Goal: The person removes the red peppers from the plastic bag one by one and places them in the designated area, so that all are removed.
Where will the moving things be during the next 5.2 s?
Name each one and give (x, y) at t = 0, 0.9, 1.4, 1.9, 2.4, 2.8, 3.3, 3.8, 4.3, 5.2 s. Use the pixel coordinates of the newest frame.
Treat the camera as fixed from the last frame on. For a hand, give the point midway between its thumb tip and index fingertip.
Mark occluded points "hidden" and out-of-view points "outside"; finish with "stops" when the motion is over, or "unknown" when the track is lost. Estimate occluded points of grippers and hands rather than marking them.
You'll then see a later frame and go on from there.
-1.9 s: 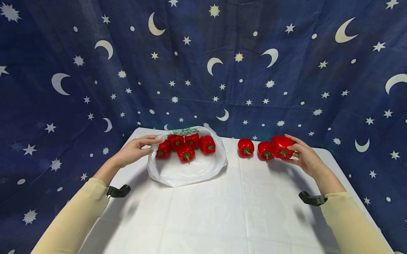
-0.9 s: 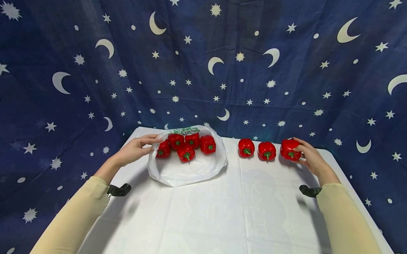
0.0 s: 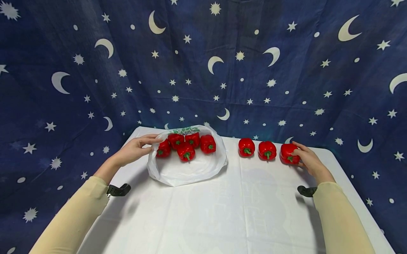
right hand: (297, 147) (300, 147) (310, 145) (307, 137) (284, 133) (262, 136) (234, 144) (204, 152) (191, 149) (187, 148)

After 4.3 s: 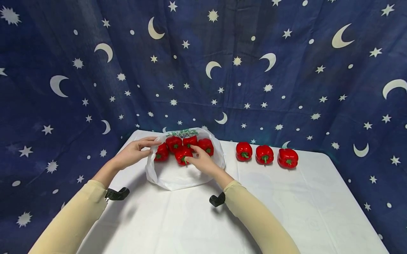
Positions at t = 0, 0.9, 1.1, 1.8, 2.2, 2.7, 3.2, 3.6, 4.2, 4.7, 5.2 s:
red bell pepper: (183, 156) (183, 158) (183, 162) (185, 167) (185, 166) (185, 166) (188, 163) (199, 162) (227, 159) (252, 157) (276, 156)
right hand: (189, 152) (185, 152) (185, 156) (186, 160) (185, 161) (184, 161) (188, 158) (200, 156) (229, 153) (257, 152) (280, 150)

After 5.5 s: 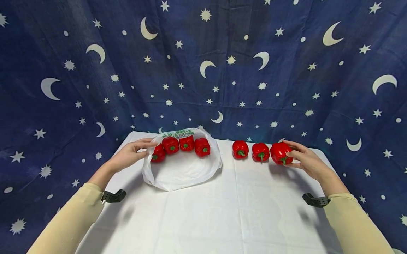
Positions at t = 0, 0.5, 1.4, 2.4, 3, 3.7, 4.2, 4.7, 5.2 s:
red bell pepper: (282, 154) (299, 152) (309, 157) stops
right hand: (287, 147) (304, 145) (316, 151) (317, 151) (319, 141) (271, 136) (240, 144) (220, 151) (201, 154)

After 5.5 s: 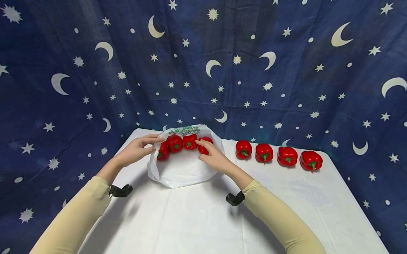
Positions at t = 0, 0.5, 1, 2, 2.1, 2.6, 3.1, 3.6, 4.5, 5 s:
red bell pepper: (205, 145) (203, 144) (203, 144) (192, 162) (192, 162) (194, 163) (193, 163) (193, 163) (193, 162) (198, 162)
right hand: (198, 149) (203, 141) (205, 142) (193, 160) (192, 161) (195, 157) (196, 157) (195, 157) (194, 156) (200, 156)

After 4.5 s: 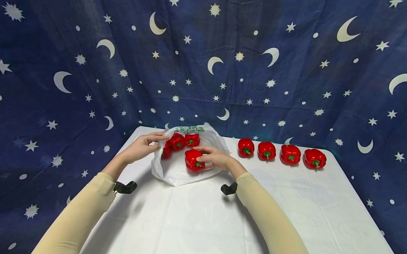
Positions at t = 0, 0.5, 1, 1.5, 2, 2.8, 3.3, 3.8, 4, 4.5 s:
red bell pepper: (195, 160) (199, 160) (219, 163) (241, 167) (248, 173) stops
right hand: (196, 154) (202, 155) (225, 156) (248, 161) (252, 167) (250, 169) (251, 169) (251, 169) (252, 169) (261, 163)

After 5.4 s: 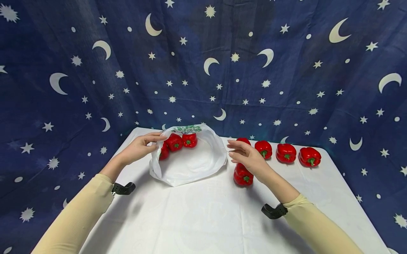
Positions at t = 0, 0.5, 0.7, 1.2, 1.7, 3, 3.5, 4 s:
right hand: (230, 148) (206, 149) (201, 148) (195, 145) (196, 141) (193, 134) stops

